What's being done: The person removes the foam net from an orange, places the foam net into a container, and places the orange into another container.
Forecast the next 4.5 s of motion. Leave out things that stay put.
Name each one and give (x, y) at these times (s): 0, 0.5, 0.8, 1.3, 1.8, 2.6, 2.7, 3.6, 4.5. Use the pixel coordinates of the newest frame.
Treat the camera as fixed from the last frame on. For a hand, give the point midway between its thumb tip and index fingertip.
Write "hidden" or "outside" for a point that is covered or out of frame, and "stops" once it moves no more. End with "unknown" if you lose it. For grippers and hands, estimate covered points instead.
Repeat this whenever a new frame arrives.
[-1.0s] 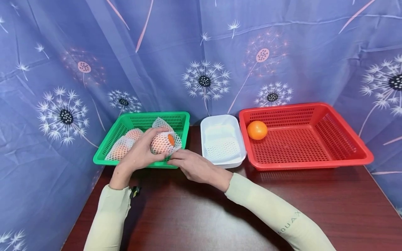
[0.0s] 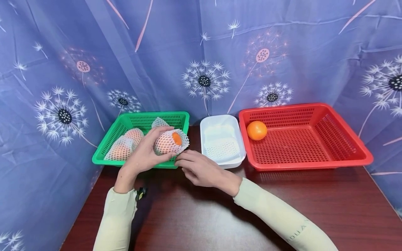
orange: (169, 143) (178, 147) (182, 150) (189, 155) (195, 158) (198, 159) (199, 160) (209, 162) (212, 163)
white foam net: (171, 143) (179, 147) (183, 150) (189, 156) (193, 159) (196, 161) (198, 160) (205, 163) (204, 162)
left hand: (177, 141) (185, 146) (189, 150) (198, 155) (203, 159) (205, 158) (206, 159) (214, 162) (212, 162)
right hand: (181, 168) (191, 171) (201, 162) (204, 158) (205, 160) (205, 163) (206, 164) (213, 168) (215, 166)

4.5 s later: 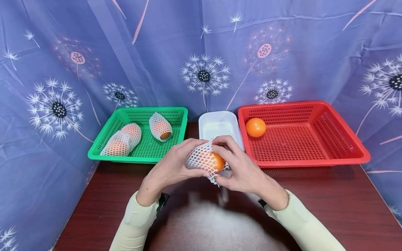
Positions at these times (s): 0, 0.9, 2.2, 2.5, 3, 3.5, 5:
orange: (211, 160) (218, 158) (237, 144) (245, 141) (259, 136) (269, 125) (279, 119)
white foam net: (203, 160) (203, 155) (202, 144) (204, 140) (208, 134) (216, 134) (225, 138)
left hand: (211, 160) (207, 156) (199, 144) (199, 140) (205, 132) (216, 129) (223, 132)
right hand: (214, 163) (219, 159) (237, 147) (244, 144) (259, 139) (269, 127) (280, 120)

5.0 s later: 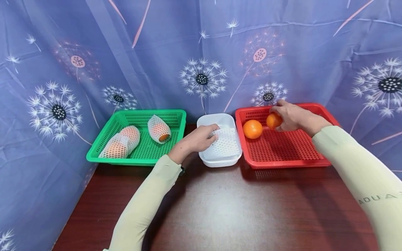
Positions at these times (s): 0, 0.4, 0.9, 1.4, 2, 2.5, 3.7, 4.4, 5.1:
left hand: (221, 134) (222, 138) (222, 138) (222, 136) (219, 135) (218, 135) (212, 135) (203, 133) (191, 136)
right hand: (276, 122) (276, 124) (275, 126) (274, 126) (273, 127) (272, 127) (265, 118) (241, 129) (213, 142)

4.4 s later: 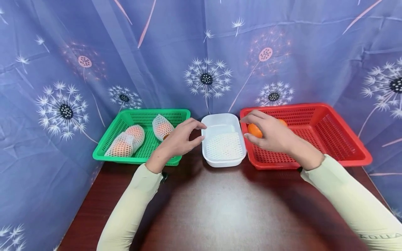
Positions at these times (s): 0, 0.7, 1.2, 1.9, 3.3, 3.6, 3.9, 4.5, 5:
left hand: (207, 134) (196, 136) (187, 135) (181, 131) (178, 126) (178, 126) (177, 127) (170, 125) (168, 128)
right hand: (246, 129) (217, 142) (204, 151) (186, 160) (176, 160) stops

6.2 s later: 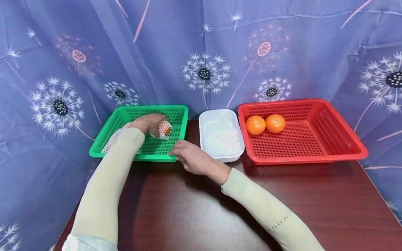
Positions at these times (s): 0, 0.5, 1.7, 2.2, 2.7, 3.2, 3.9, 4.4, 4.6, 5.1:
orange: (163, 128) (162, 127) (163, 122) (164, 120) (166, 120) (168, 120) (173, 124) (178, 129) (181, 132) (187, 135)
white foam net: (163, 128) (162, 128) (163, 122) (165, 122) (167, 121) (168, 121) (173, 124) (178, 130) (181, 133) (187, 135)
left hand: (166, 130) (166, 129) (167, 123) (168, 122) (171, 122) (173, 122) (178, 124) (182, 129) (185, 132) (191, 136)
right hand: (175, 156) (175, 156) (176, 157) (175, 156) (175, 157) (175, 157) (175, 156) (174, 159) (176, 161) (188, 158)

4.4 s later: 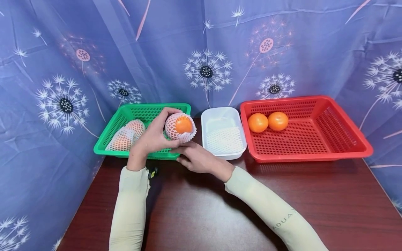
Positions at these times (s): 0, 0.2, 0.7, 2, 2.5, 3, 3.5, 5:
orange: (180, 126) (182, 129) (188, 132) (197, 138) (204, 140) (213, 147) (218, 148) (222, 148)
white foam net: (179, 128) (182, 130) (188, 133) (197, 138) (202, 141) (208, 147) stops
left hand: (184, 127) (186, 129) (192, 133) (199, 139) (205, 142) (213, 150) (215, 152) (209, 149)
right hand: (176, 156) (178, 158) (190, 156) (219, 154) (222, 148) (221, 148) (222, 149) (225, 149)

